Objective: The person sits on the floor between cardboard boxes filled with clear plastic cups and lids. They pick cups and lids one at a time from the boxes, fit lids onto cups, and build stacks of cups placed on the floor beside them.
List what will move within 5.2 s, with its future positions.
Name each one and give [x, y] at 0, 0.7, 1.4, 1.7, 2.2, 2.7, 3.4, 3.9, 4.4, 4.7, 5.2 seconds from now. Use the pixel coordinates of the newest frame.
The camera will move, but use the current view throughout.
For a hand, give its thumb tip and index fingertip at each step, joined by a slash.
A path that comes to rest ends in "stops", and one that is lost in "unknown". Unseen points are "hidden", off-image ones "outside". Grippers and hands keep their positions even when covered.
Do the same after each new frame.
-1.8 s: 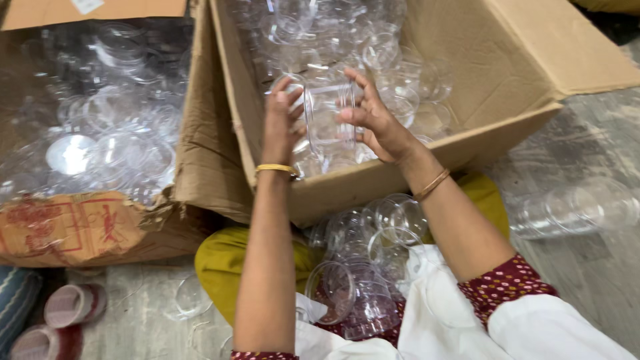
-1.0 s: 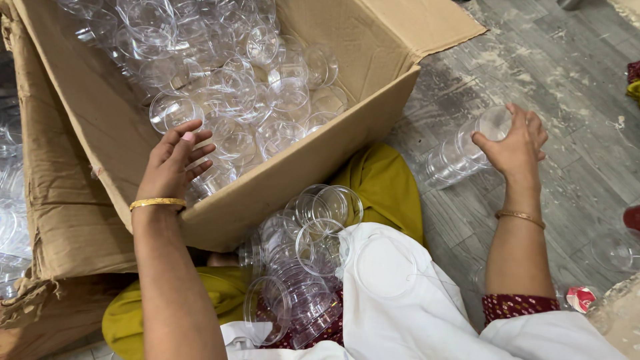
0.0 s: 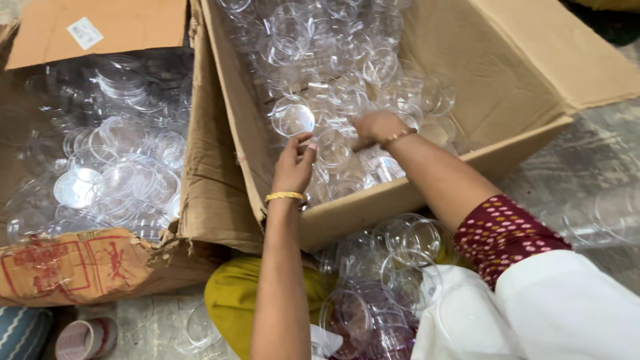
clear plastic cup: hidden [328, 136] [302, 143] [319, 148] [314, 135] [318, 145] [320, 146] [319, 142] [319, 145] [320, 145] [324, 135]
round clear plastic lid: hidden hidden [378, 171] [342, 145] [326, 133] [322, 144] [336, 141] [331, 138] [332, 142] [333, 141] [342, 131]
left hand: [314, 147]/[309, 135] [326, 137]/[318, 128] [268, 127]/[277, 123] [286, 128]/[301, 121] [293, 123]/[303, 123] [295, 122]/[312, 123] [298, 124]/[303, 113] [295, 124]/[304, 118] [297, 124]/[305, 119] [295, 128]/[304, 125] [308, 127]/[301, 104]
right hand: [354, 154]/[358, 131] [335, 156]/[326, 114] [391, 165]/[384, 146] [341, 147]/[339, 115] [321, 165]/[321, 100] [322, 178]/[316, 117] [323, 166]/[326, 108] [322, 170]/[326, 107] [322, 172]/[323, 111] [323, 172]/[323, 113] [332, 141]/[338, 105]

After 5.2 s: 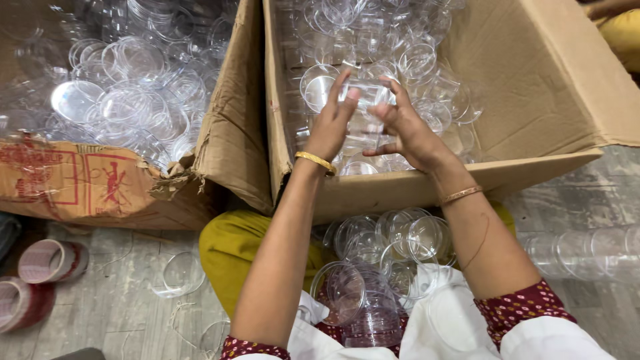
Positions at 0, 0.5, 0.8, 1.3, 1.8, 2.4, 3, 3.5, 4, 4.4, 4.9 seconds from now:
clear plastic cup: [366, 106] [377, 110] [601, 132] outside outside hidden hidden hidden [621, 259] stops
round clear plastic lid: [386, 106] [396, 114] outside outside outside hidden hidden hidden hidden hidden hidden
clear plastic cup: hidden hidden hidden hidden hidden hidden hidden [344, 92] [316, 89] [325, 105] [332, 113]
round clear plastic lid: hidden hidden hidden hidden hidden hidden hidden hidden hidden [429, 103] [358, 112]
left hand: [355, 93]/[348, 70] [326, 86]/[318, 69] [367, 128]/[370, 117] [365, 125]/[368, 116] [365, 126]/[367, 118] [309, 87]/[262, 66] [326, 99]/[318, 81] [328, 86]/[326, 76] [287, 82]/[293, 71] [301, 81]/[307, 78] [335, 88]/[328, 85]
right hand: [380, 111]/[386, 81] [394, 112]/[408, 73] [562, 152]/outside outside outside [368, 120]/[362, 106] [337, 163]/[320, 139] [374, 122]/[368, 115] [364, 248]/[338, 238] [460, 113]/[456, 111] [375, 107]/[356, 98]

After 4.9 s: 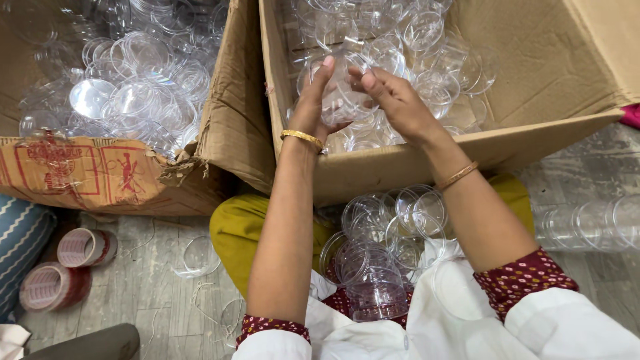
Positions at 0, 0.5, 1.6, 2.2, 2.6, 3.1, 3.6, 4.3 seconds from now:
clear plastic cup: [330, 92] [343, 92] [347, 91] [357, 89] outside outside outside outside
round clear plastic lid: [354, 88] [370, 87] [364, 89] [374, 87] outside outside stops
left hand: [327, 64]/[324, 63] [331, 69]/[335, 70] [329, 64]/[337, 72] [337, 66]/[340, 69] [333, 74]/[339, 74] [339, 79]/[347, 78] stops
right hand: [367, 80]/[351, 73] [363, 103]/[376, 78] [350, 130]/[369, 51] [349, 123]/[376, 47] outside outside outside [497, 251]/[490, 250]

